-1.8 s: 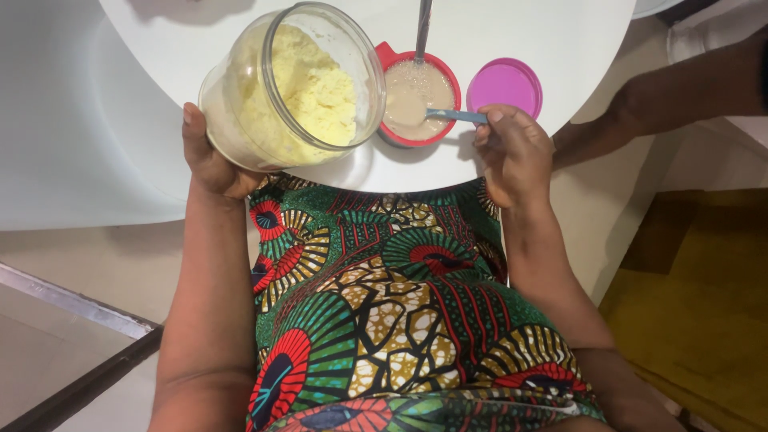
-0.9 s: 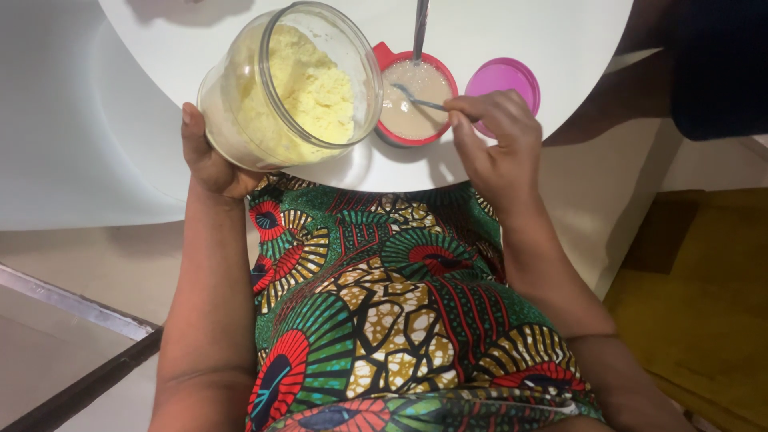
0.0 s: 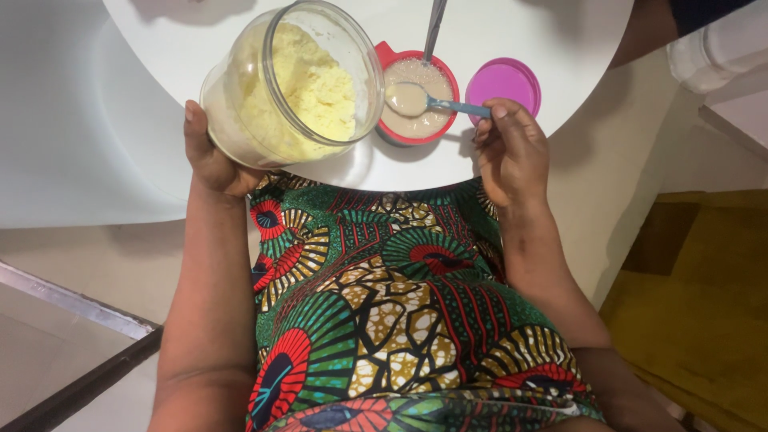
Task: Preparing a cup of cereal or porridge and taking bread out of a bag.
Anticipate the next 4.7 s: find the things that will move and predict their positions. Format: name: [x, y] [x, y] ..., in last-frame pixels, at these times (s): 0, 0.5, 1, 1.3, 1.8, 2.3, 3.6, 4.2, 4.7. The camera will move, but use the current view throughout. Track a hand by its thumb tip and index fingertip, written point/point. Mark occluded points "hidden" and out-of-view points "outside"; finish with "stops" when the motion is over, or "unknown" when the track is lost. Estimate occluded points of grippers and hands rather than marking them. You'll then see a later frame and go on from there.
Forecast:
blue plastic spoon: [444, 104] [465, 95] [439, 113] [444, 120] [442, 106] [471, 81] [461, 111] [466, 93] [436, 100]
right hand: [501, 109]/[490, 106] [524, 105]/[519, 95] [447, 114]/[444, 104] [460, 116]/[453, 113] [502, 105]/[489, 106] [546, 89]/[534, 89] [499, 91]/[488, 96] [542, 83]/[525, 86] [463, 102]/[458, 99]

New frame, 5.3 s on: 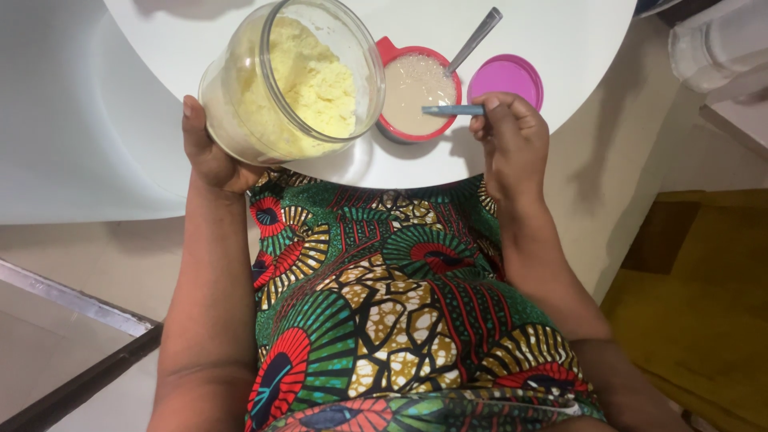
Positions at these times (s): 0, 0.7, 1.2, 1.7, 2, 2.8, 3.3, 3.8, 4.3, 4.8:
clear jar of yellow milk powder: [292, 83] [289, 84] [289, 82] [296, 83] [301, 87] [296, 86] [291, 81] [287, 79] [286, 83] [253, 78]
blue plastic spoon: [443, 110] [472, 71] [464, 93] [401, 90] [388, 102] [439, 63] [458, 97] [458, 104] [466, 101] [638, 227]
left hand: [181, 100]/[255, 66] [178, 100]/[252, 59] [178, 101]/[252, 61] [187, 100]/[258, 65] [191, 103]/[255, 62] [187, 101]/[259, 66] [181, 98]/[254, 59] [178, 99]/[251, 57] [178, 104]/[252, 59] [161, 102]/[231, 49]
right hand: [491, 100]/[477, 102] [548, 81]/[533, 78] [505, 110]/[496, 109] [493, 108]/[479, 91] [422, 97]/[419, 90] [521, 60]/[500, 62] [509, 113]/[498, 105] [522, 110]/[509, 107] [539, 100]/[521, 102] outside/[752, 154]

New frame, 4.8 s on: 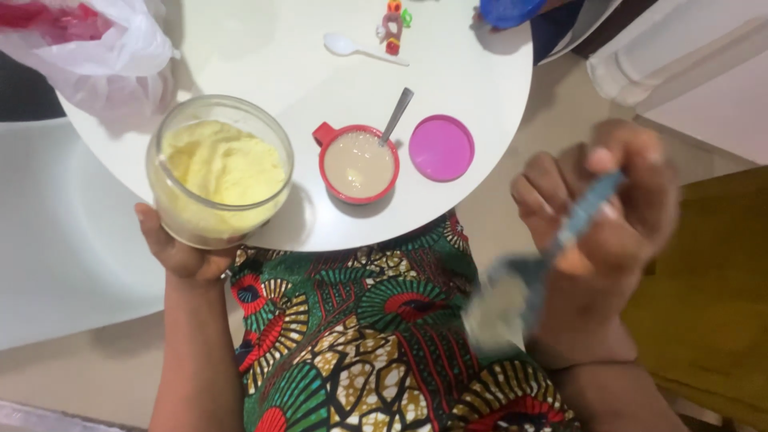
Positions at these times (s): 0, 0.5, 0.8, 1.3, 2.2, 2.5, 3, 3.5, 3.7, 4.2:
blue plastic spoon: [556, 250] [730, 386] [644, 316] [515, 177] [466, 174] [458, 172] [440, 167] [435, 165] [436, 164] [432, 158]
left hand: [136, 209]/[198, 150] [138, 205]/[194, 145] [139, 206]/[194, 145] [145, 206]/[196, 150] [153, 209]/[205, 151] [145, 209]/[198, 149] stops
right hand: [651, 154]/[620, 178] [766, 281]/[747, 308] [747, 222]/[698, 243] [604, 135]/[576, 163] [546, 152]/[525, 162] [531, 152]/[513, 161] [508, 158]/[490, 159] [500, 156]/[481, 157] [499, 157]/[480, 157] [491, 151]/[472, 153]

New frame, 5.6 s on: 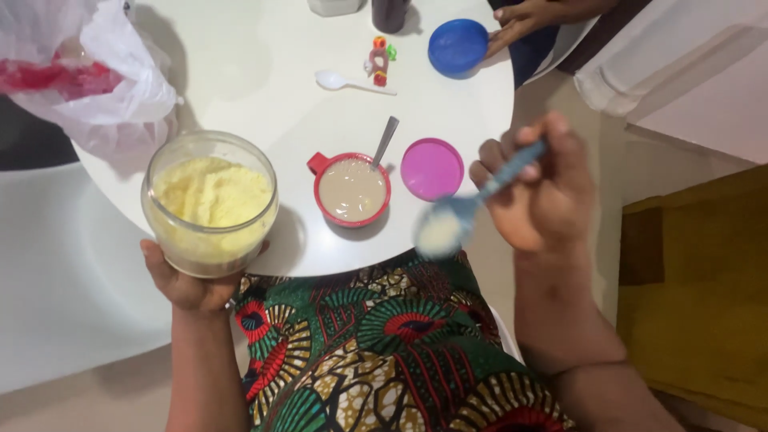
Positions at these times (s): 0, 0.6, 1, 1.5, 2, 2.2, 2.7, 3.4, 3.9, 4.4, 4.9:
clear jar of yellow milk powder: [210, 203] [206, 204] [210, 199] [210, 204] [211, 196] [213, 189] [214, 189] [218, 188] [217, 187] [214, 191] [212, 198]
blue plastic spoon: [482, 196] [646, 367] [452, 179] [408, 191] [403, 184] [409, 160] [393, 181] [396, 171] [400, 166] [405, 164] [476, 196]
right hand: [563, 121]/[534, 151] [727, 207]/[659, 266] [543, 149]/[518, 166] [433, 189]/[424, 179] [421, 185]/[413, 181] [436, 156]/[431, 151] [416, 168]/[408, 165] [433, 157]/[423, 157] [436, 154]/[428, 152] [443, 152]/[435, 151] [537, 135]/[516, 141]

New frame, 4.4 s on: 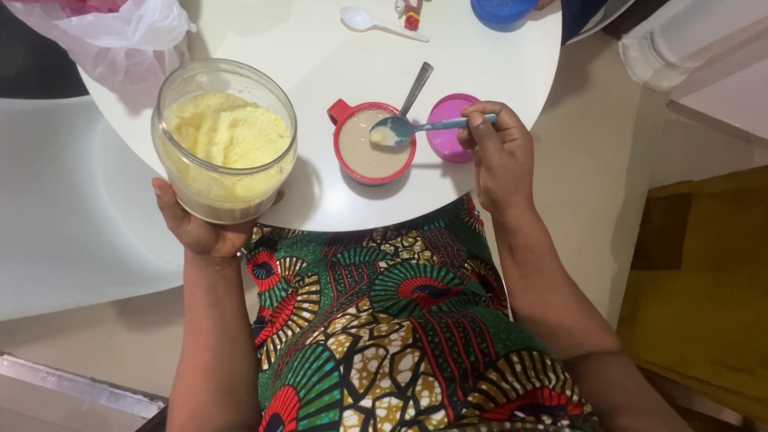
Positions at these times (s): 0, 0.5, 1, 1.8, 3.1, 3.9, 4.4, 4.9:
clear jar of yellow milk powder: [224, 139] [222, 147] [217, 146] [215, 147] [215, 152] [209, 147] [217, 149] [220, 152]
blue plastic spoon: [431, 126] [512, 166] [705, 369] [710, 360] [601, 180] outside [448, 144] [414, 160]
right hand: [475, 116]/[465, 114] [594, 99]/[568, 105] outside/[728, 269] outside/[720, 266] outside/[707, 154] outside [511, 141]/[497, 140] [451, 161]/[442, 153]

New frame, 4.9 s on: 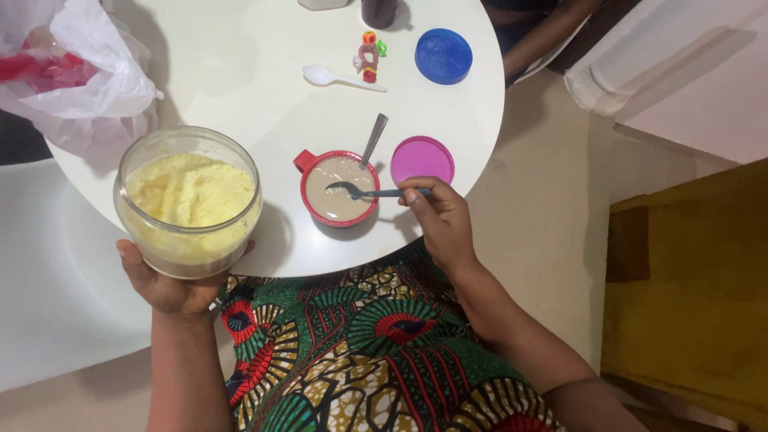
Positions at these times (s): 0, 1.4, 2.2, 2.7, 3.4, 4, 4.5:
clear jar of yellow milk powder: [187, 200] [188, 197] [199, 203] [206, 205] [201, 205] [199, 203] [197, 199]
blue plastic spoon: [378, 193] [421, 185] [462, 170] [491, 159] [567, 279] [642, 355] [677, 383]
left hand: [116, 244]/[167, 179] [118, 243]/[167, 176] [125, 243]/[178, 180] [126, 245]/[184, 187] [126, 247]/[180, 184] [131, 244]/[180, 181] [131, 241]/[182, 175]
right hand: [411, 192]/[403, 185] [469, 177]/[459, 176] [549, 117]/[521, 138] [594, 109]/[558, 128] [660, 164]/[617, 199] [733, 220]/[671, 260] [758, 243]/[703, 274]

